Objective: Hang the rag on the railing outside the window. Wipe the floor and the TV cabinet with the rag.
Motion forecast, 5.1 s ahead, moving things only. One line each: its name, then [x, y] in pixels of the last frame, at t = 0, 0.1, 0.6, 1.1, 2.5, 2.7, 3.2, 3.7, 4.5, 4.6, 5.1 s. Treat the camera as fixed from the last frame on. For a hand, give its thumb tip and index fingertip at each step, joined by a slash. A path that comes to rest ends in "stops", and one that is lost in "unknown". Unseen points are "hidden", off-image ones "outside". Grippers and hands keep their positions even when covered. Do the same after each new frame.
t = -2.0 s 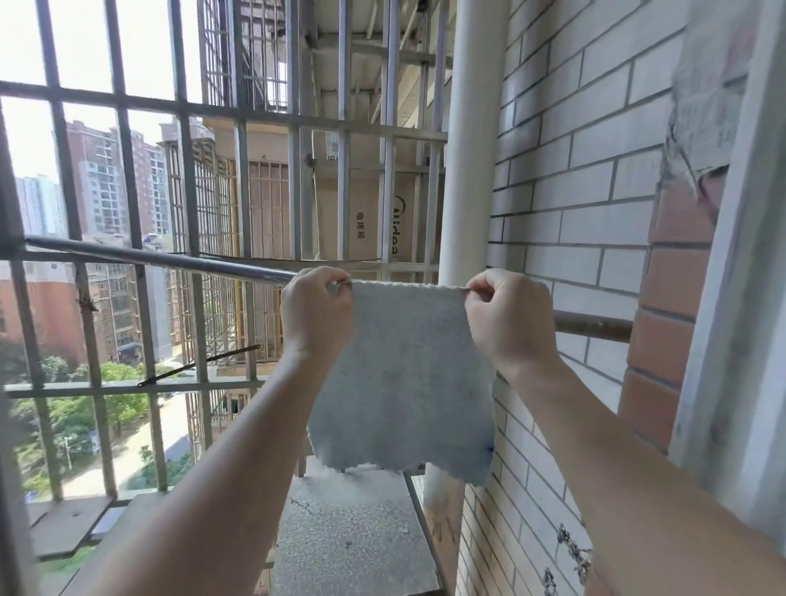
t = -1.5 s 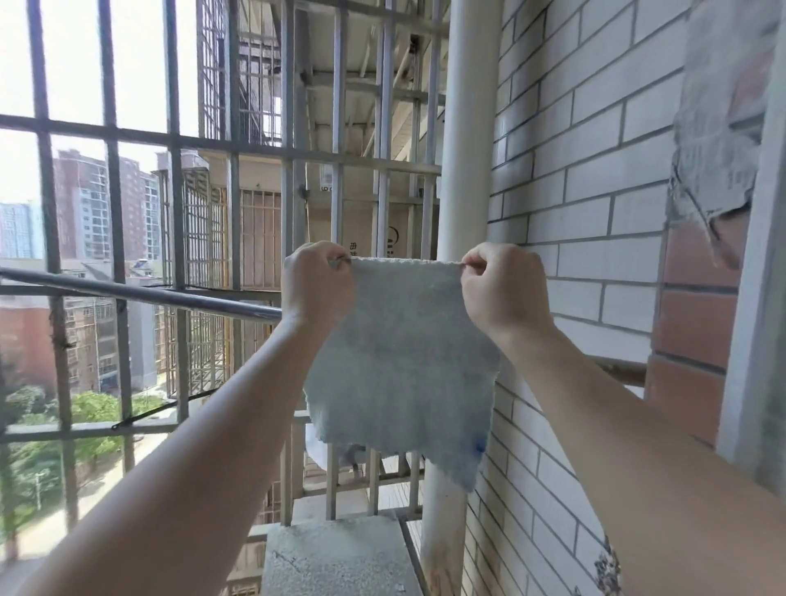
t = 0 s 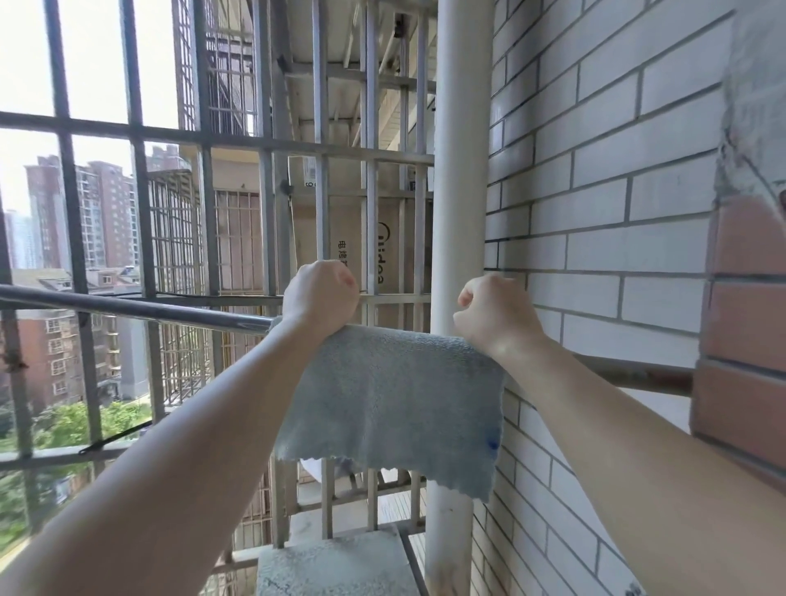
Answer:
left hand: [342, 281]/[355, 285] [342, 283]/[355, 291] [321, 302]/[335, 298] [304, 321]/[327, 321] [316, 326]/[306, 308] [322, 349]/[308, 324] [289, 477]/[271, 432] outside outside outside unknown
right hand: [479, 310]/[470, 308] [477, 318]/[465, 315] [465, 323]/[461, 323] [469, 341]/[468, 356] [467, 334]/[472, 333] [453, 351]/[462, 343] [449, 477]/[456, 435] outside outside outside unknown

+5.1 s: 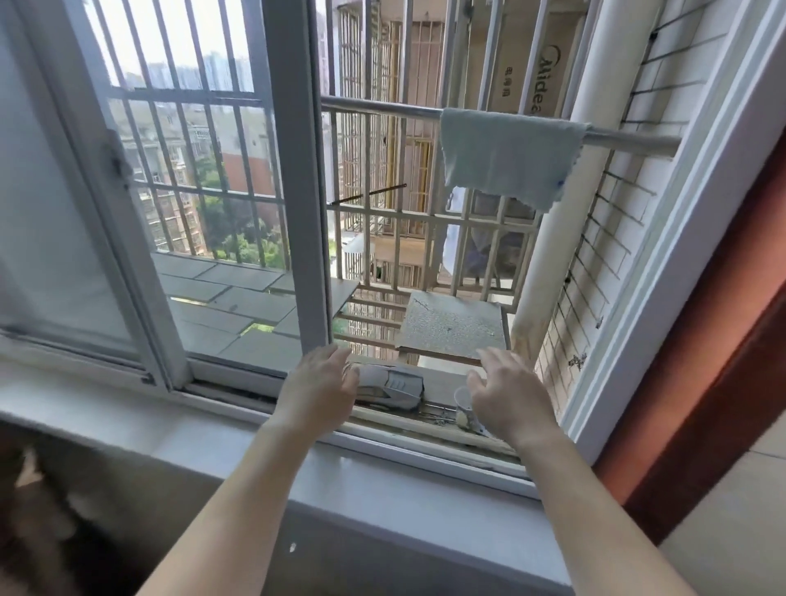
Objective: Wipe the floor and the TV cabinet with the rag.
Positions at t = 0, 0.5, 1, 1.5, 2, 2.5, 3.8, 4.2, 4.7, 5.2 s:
left hand: [354, 365]/[350, 353] [222, 414]/[227, 391] [89, 486]/[92, 456] outside outside unknown
right hand: [474, 366]/[475, 354] [349, 404]/[354, 394] [246, 446]/[261, 431] [167, 511]/[181, 494] outside outside unknown

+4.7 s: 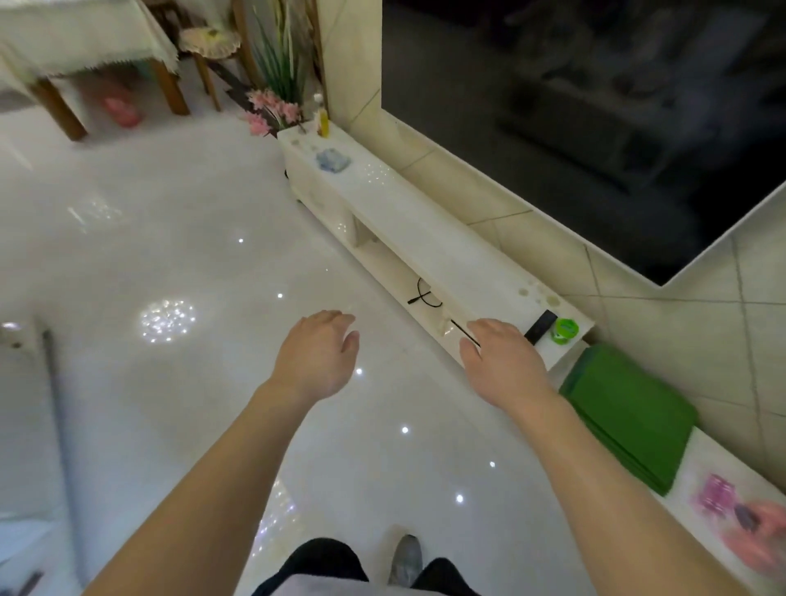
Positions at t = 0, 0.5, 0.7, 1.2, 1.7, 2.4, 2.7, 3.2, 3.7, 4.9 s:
left hand: [350, 332]/[348, 317] [296, 214]/[299, 208] [279, 184]/[282, 181] [273, 121]/[275, 120] [258, 85]/[262, 86] [282, 73]/[287, 75] [300, 84]/[304, 87] [327, 128]/[332, 129] [337, 160]/[341, 159] [321, 144]/[326, 143]
right hand: [469, 339]/[473, 340] [383, 220]/[392, 220] [361, 194]/[371, 198] [338, 130]/[346, 131] [312, 94]/[321, 99] [321, 91]/[332, 96] [333, 96]/[342, 103] [345, 132]/[351, 138] [353, 161]/[357, 167] [346, 151]/[352, 157]

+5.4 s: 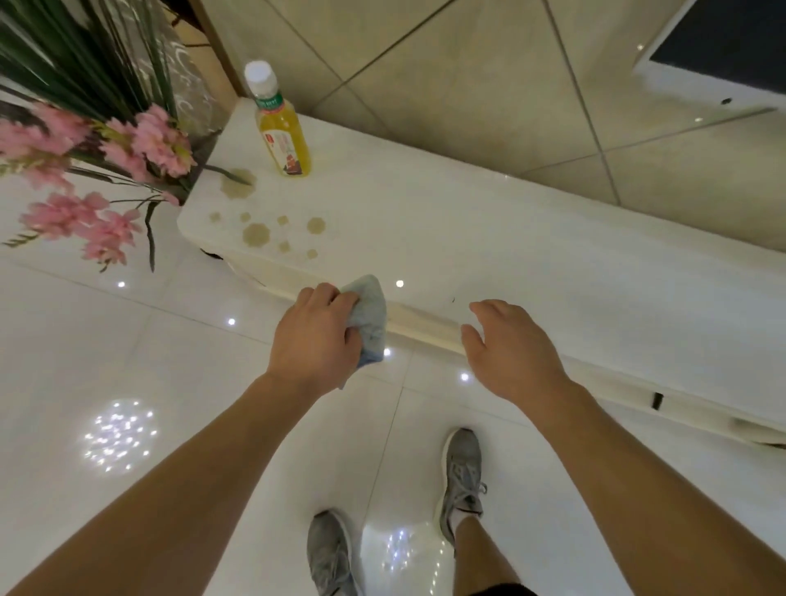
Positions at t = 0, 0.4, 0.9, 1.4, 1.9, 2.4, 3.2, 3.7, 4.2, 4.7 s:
folded grey cloth with blue trim: [355, 322] [318, 380] [340, 407] [353, 406] [363, 397] [352, 392] [265, 373] [254, 387] [325, 416] [362, 429]
left hand: [345, 329]/[349, 306] [305, 388]/[312, 361] [329, 414]/[336, 395] [352, 409]/[356, 398] [372, 407]/[374, 389] [359, 399]/[363, 384] [272, 377]/[268, 362] [266, 388]/[257, 372] [336, 426]/[337, 404] [372, 441]/[378, 421]
right hand: [469, 323]/[472, 304] [419, 395]/[428, 377] [409, 420]/[414, 404] [394, 416]/[398, 404] [386, 423]/[394, 400] [381, 419]/[386, 397] [332, 409]/[334, 385] [342, 415]/[342, 390] [373, 424]/[375, 399] [396, 432]/[400, 411]

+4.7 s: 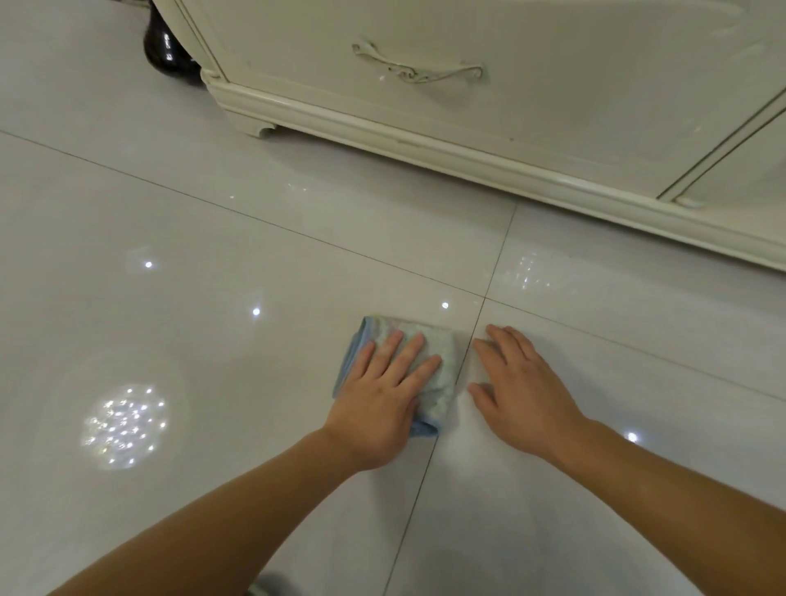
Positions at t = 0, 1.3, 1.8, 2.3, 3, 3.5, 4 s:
folded grey cloth with blue trim: [397, 372] [368, 434] [363, 426] [285, 386] [206, 363] [162, 344] [94, 386]
left hand: [416, 398]/[432, 357] [392, 485]/[414, 421] [366, 456]/[397, 415] [283, 413]/[312, 371] [205, 383]/[233, 341] [160, 364]/[187, 319] [100, 402]/[117, 358]
right hand: [472, 382]/[478, 342] [456, 498]/[488, 431] [430, 503]/[451, 446] [408, 484]/[431, 433] [294, 435]/[311, 386] [240, 418]/[247, 363] [234, 422]/[239, 371]

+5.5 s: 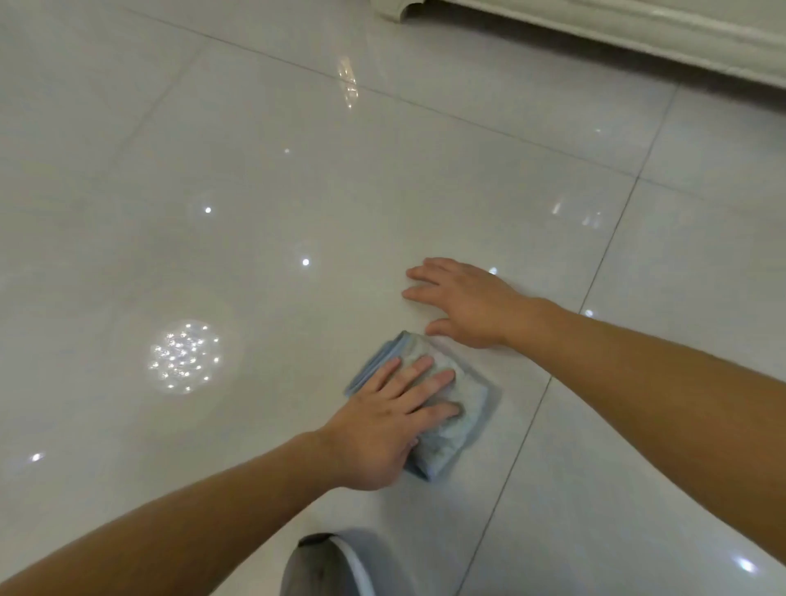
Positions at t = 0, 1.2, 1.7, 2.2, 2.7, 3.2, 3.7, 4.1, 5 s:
folded grey cloth with blue trim: [422, 401] [442, 418] [449, 415] [381, 456] [282, 397] [205, 320] [182, 290] [163, 315] [339, 481]
left hand: [413, 437]/[456, 402] [422, 450]/[480, 429] [426, 446]/[480, 422] [376, 484]/[411, 450] [284, 424]/[307, 383] [222, 329]/[213, 284] [206, 293]/[186, 257] [190, 319]/[167, 286] [360, 520]/[378, 446]
right hand: [422, 325]/[402, 285] [478, 357]/[464, 303] [476, 355]/[464, 299] [426, 382]/[411, 328] [378, 391]/[364, 350] [374, 388]/[358, 347] [372, 386]/[358, 346] [374, 390]/[359, 349] [487, 448]/[471, 382]

